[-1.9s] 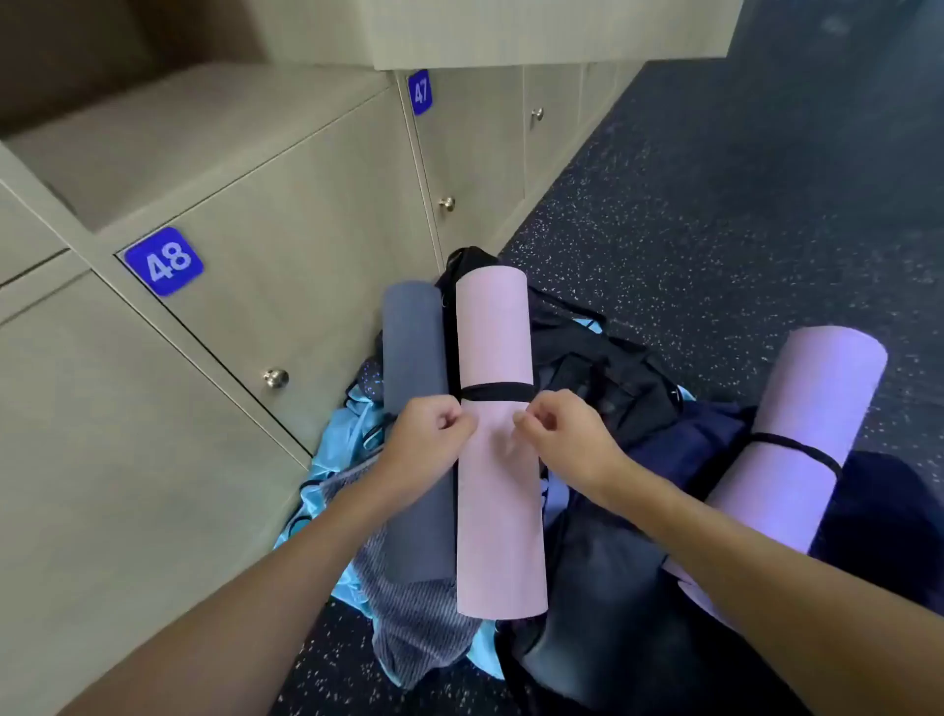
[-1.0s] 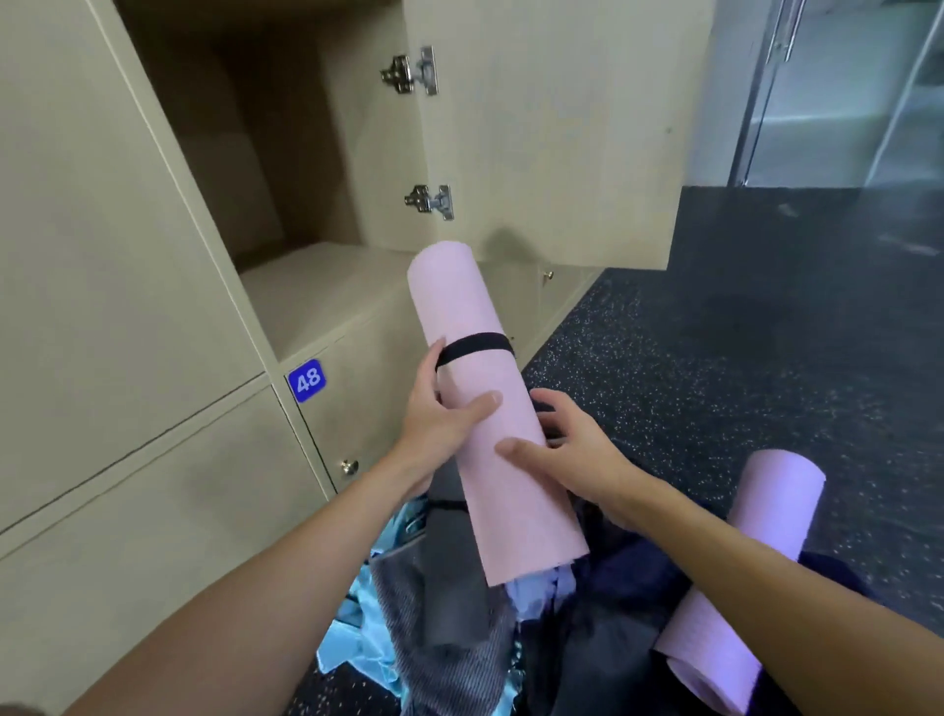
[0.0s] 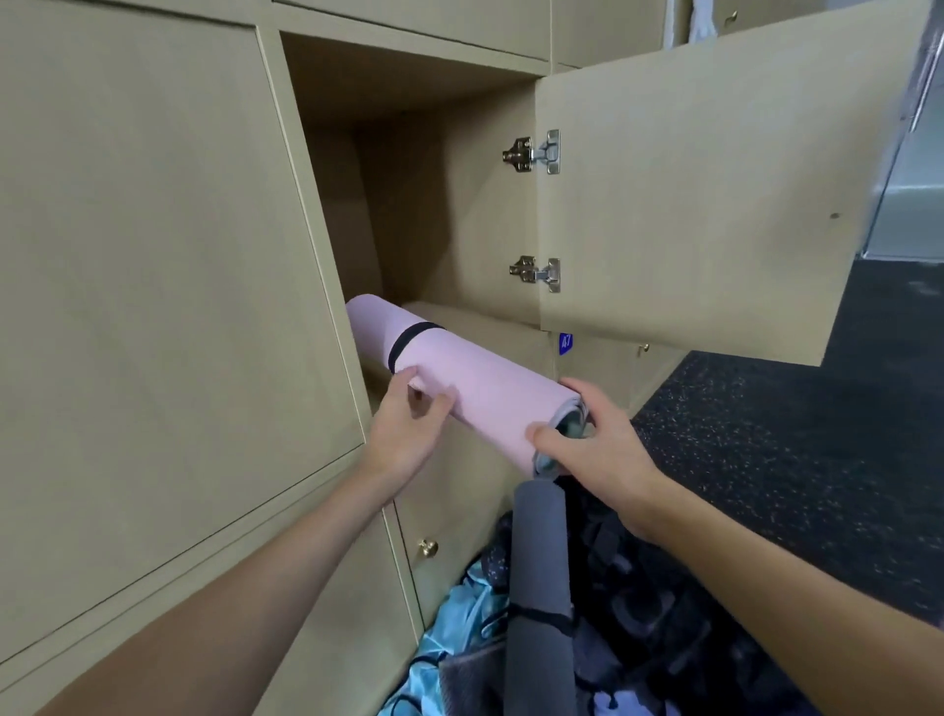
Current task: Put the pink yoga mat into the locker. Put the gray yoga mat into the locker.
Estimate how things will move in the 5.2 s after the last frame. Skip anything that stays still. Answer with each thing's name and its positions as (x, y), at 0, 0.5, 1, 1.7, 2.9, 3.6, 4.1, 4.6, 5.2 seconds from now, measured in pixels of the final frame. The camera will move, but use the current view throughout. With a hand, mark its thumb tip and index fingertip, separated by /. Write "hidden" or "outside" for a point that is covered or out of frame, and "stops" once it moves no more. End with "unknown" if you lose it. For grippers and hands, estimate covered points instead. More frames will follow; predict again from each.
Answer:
pink yoga mat: (450, 372) (395, 352) (371, 351) (357, 354) (353, 350) (343, 341) stops
gray yoga mat: (540, 617) (540, 617) (540, 617) (540, 617) (540, 617) (540, 617) (540, 627) (540, 472) (501, 371)
left hand: (455, 387)/(431, 368) (356, 427)/(338, 338) (357, 414)/(333, 325) (358, 409)/(334, 327) (363, 410)/(334, 327) (530, 558)/(522, 520) (556, 633)/(537, 560) (569, 503)/(532, 421) (471, 390)/(444, 371)
right hand: (529, 428)/(553, 379) (436, 381)/(467, 350) (384, 387)/(406, 341) (361, 368)/(354, 348) (356, 370)/(342, 345) (543, 612)/(566, 583) (540, 680)/(579, 622) (557, 588)/(586, 514) (548, 402)/(559, 374)

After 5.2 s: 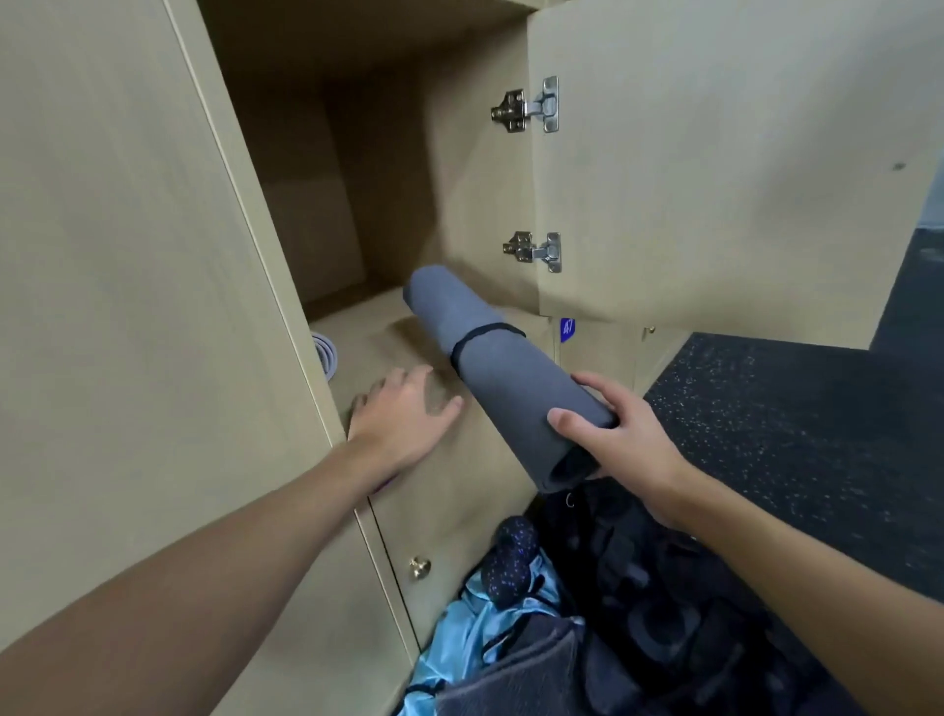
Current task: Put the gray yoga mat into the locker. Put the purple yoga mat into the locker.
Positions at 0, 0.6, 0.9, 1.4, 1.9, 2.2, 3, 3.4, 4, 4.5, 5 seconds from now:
gray yoga mat: (494, 366) (437, 314) (421, 309) (388, 308) (347, 312) (340, 316) (325, 317) stops
left hand: (459, 392)/(428, 368) (435, 395)/(407, 388) (437, 393)/(406, 395) (432, 402)/(399, 407) (428, 402)/(398, 407) (430, 402)/(399, 404) (429, 402)/(397, 404) (432, 404)/(401, 413) (722, 573)/(696, 541) outside outside
right hand: (552, 408)/(564, 372) (482, 315)/(481, 307) (454, 324)/(452, 306) (417, 338)/(406, 313) (381, 324)/(371, 313) (378, 334)/(364, 314) (358, 330)/(355, 312) (390, 348)/(391, 316) (771, 570)/(758, 559) outside outside

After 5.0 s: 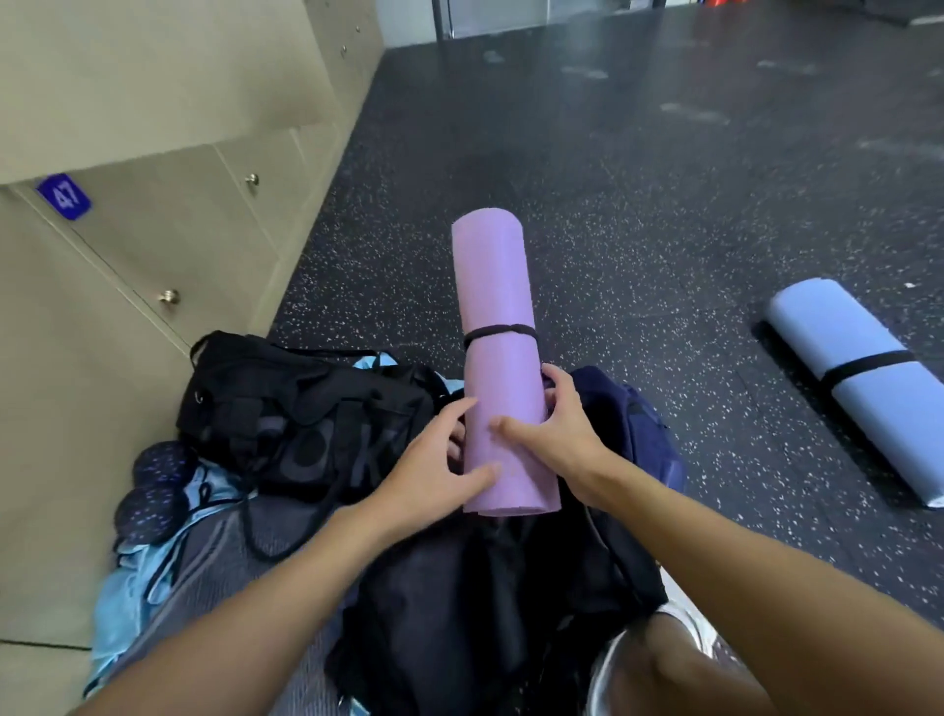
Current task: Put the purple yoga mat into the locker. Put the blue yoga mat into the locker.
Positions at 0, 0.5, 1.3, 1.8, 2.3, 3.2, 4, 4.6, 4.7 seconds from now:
purple yoga mat: (501, 357) (264, 337) outside outside outside outside outside stops
left hand: (495, 468)/(474, 398) (265, 453)/(289, 272) outside outside outside outside outside (393, 265)/(396, 266) (509, 282)/(504, 283)
right hand: (487, 424)/(534, 366) (283, 400)/(315, 311) outside outside outside outside outside (470, 281)/(467, 280) (590, 298)/(585, 298)

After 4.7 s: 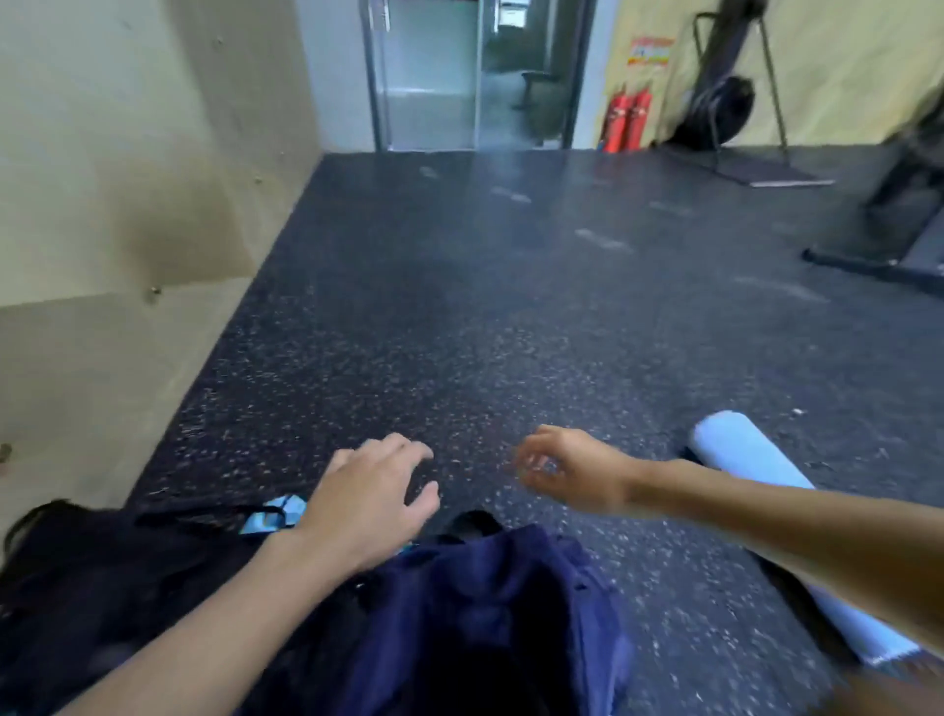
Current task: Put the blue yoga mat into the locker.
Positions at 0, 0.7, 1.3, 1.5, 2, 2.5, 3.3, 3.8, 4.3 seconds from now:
blue yoga mat: (789, 509) (789, 509) (789, 509) (773, 512) (620, 428) (273, 435) outside outside outside
left hand: (438, 481)/(431, 457) (711, 589)/(692, 540) (690, 627)/(673, 565) (691, 622)/(673, 561) (631, 494)/(608, 417) (258, 541)/(281, 303) unknown
right hand: (528, 475)/(522, 471) (794, 587)/(827, 539) (802, 602)/(847, 560) (805, 595)/(859, 576) (669, 520)/(697, 474) (421, 578)/(401, 370) outside outside outside

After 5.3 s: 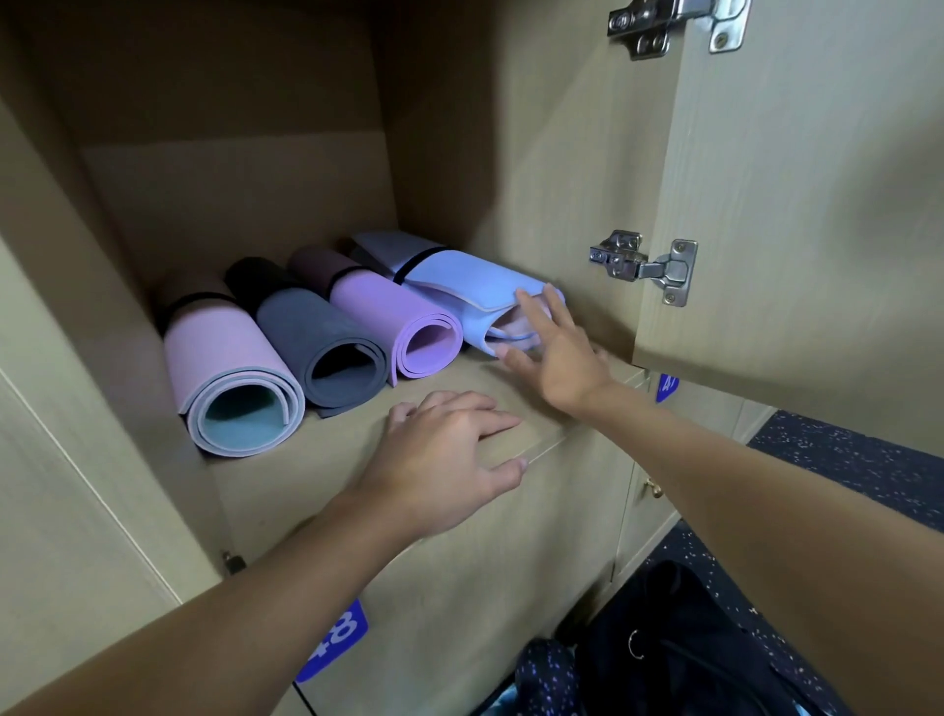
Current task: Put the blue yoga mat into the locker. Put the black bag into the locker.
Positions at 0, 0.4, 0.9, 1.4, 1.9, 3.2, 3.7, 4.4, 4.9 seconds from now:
black bag: (679, 657) (679, 657) (679, 657) (679, 657) (679, 657) outside outside outside outside
left hand: (526, 452)/(521, 407) (528, 452)/(523, 408) (538, 472)/(526, 430) outside outside outside outside outside outside
right hand: (497, 346)/(517, 289) (486, 349)/(507, 284) (562, 430)/(556, 396) outside outside outside outside outside outside

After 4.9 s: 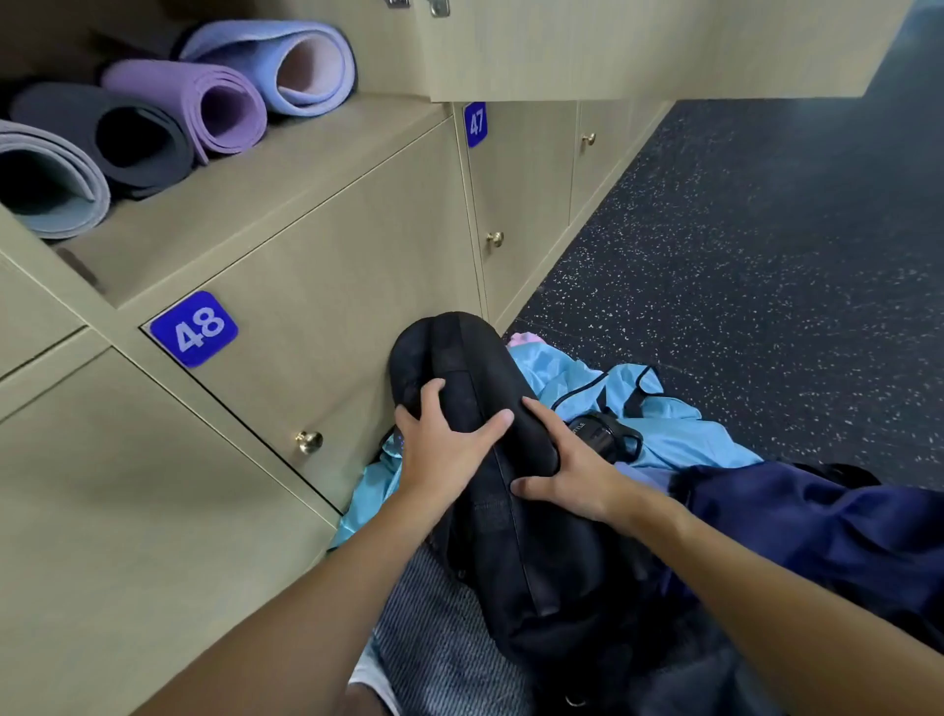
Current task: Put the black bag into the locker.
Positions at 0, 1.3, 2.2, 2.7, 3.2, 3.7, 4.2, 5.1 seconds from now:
black bag: (504, 480) (504, 499) (424, 137) (221, 36) (194, 132) (181, 124) (100, 83) (85, 48)
left hand: (509, 413)/(446, 377) (506, 445)/(448, 382) outside outside outside (121, 14)/outside outside (134, 51)/outside
right hand: (512, 490)/(521, 399) (493, 497)/(537, 427) (399, 31)/outside outside outside (241, 97)/(259, 0) outside (126, 3)/outside

